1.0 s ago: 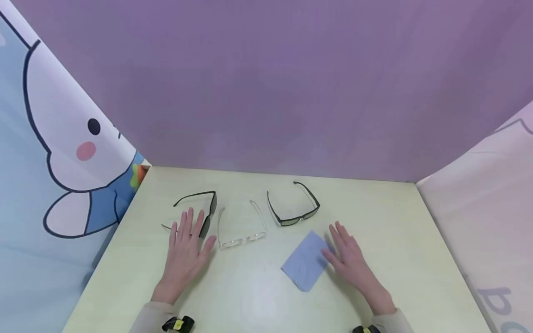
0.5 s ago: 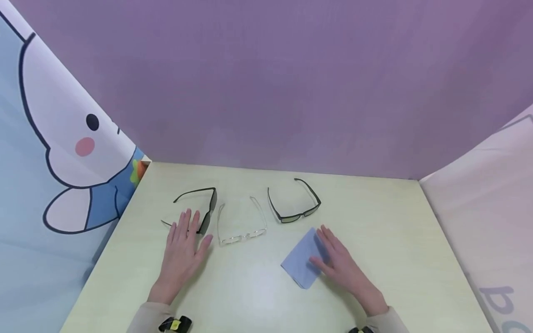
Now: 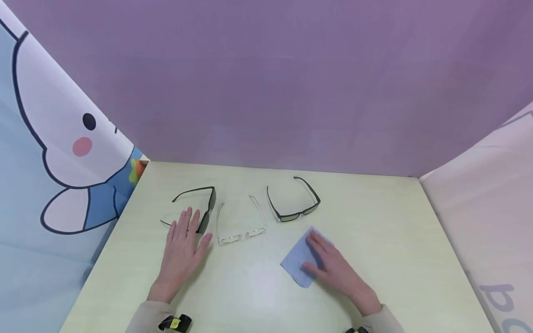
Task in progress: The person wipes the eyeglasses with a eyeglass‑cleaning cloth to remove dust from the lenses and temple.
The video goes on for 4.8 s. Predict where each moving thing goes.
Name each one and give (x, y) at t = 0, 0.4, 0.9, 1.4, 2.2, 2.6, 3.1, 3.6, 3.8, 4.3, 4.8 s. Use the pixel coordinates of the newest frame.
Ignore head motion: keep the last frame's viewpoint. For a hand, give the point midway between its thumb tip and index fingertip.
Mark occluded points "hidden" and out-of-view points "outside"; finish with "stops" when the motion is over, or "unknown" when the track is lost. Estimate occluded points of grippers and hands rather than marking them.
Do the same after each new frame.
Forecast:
light blue cleaning cloth: (304, 257) (304, 257) (302, 262) (301, 266) (309, 256) (314, 254) (315, 253) (316, 254) (315, 254) (315, 253) (318, 246)
black sunglasses with orange mirrored lenses: (300, 211) (300, 211) (300, 211) (300, 211) (300, 211) (300, 211) (300, 211) (300, 211) (300, 210) (300, 210) (315, 205)
left hand: (202, 224) (205, 223) (207, 225) (213, 225) (250, 221) (268, 216) (284, 214) (283, 217) (278, 215) (278, 216) (291, 218)
right hand: (304, 252) (302, 258) (302, 261) (304, 260) (315, 253) (320, 251) (322, 251) (321, 251) (321, 252) (321, 250) (323, 242)

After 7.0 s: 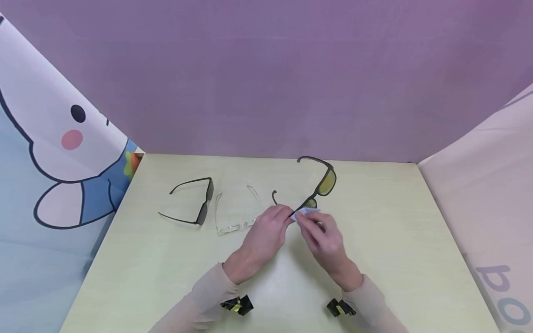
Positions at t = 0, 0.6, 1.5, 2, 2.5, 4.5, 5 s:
light blue cleaning cloth: (306, 215) (305, 214) (305, 216) (303, 218) (344, 196) (323, 204) (321, 206)
black sunglasses with orange mirrored lenses: (314, 193) (312, 194) (313, 194) (310, 194) (312, 204) (311, 208) (309, 207)
left hand: (293, 219) (291, 219) (291, 219) (289, 219) (287, 224) (287, 230) (286, 230)
right hand: (301, 217) (301, 216) (301, 218) (300, 219) (341, 192) (323, 204) (321, 204)

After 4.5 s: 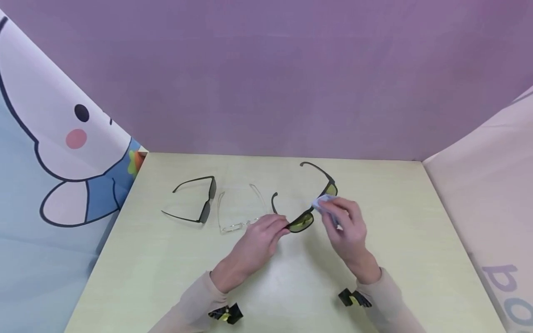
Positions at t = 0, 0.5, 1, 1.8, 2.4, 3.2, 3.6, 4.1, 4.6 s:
light blue cleaning cloth: (325, 203) (323, 206) (321, 209) (345, 200) (333, 204) (296, 201) stops
black sunglasses with orange mirrored lenses: (313, 207) (311, 207) (310, 206) (314, 210) (314, 202) (306, 193) stops
left hand: (289, 230) (287, 229) (287, 229) (289, 230) (282, 213) (287, 220) stops
right hand: (325, 203) (323, 204) (323, 206) (340, 197) (331, 203) (294, 202) stops

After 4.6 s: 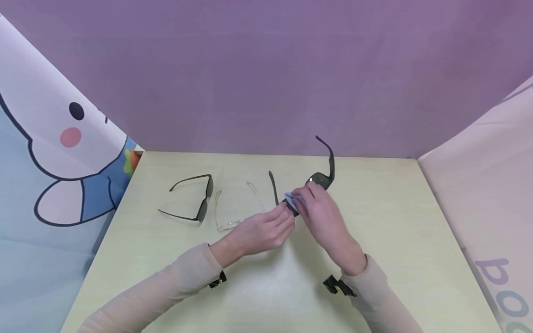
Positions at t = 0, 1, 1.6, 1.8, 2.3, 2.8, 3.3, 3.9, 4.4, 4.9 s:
light blue cleaning cloth: (294, 200) (294, 202) (318, 186) (315, 191) (310, 194) (310, 195) (311, 194) (313, 196) stops
black sunglasses with orange mirrored lenses: (304, 192) (305, 194) (305, 205) stops
right hand: (291, 199) (292, 201) (319, 182) (314, 188) (311, 191) (310, 193) stops

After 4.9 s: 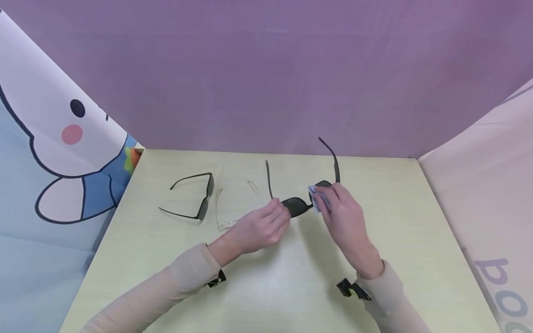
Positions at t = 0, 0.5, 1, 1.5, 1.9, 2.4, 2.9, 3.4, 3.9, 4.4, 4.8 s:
light blue cleaning cloth: (316, 196) (327, 204) (313, 207) (303, 203) (320, 194) (318, 194) (313, 195) (311, 196) (311, 196) (317, 197) (311, 208)
black sunglasses with orange mirrored lenses: (309, 203) (308, 179) (279, 160) (268, 167) (262, 165) (261, 164) (261, 165) (259, 163) (258, 163) (264, 168) (280, 188)
left hand: (284, 214) (288, 201) (285, 194) (281, 193) (273, 189) (273, 190) (271, 190) (268, 189) (269, 189) (276, 204) (284, 218)
right hand: (315, 193) (328, 200) (312, 201) (301, 196) (315, 188) (313, 188) (309, 188) (308, 189) (307, 188) (311, 191) (297, 203)

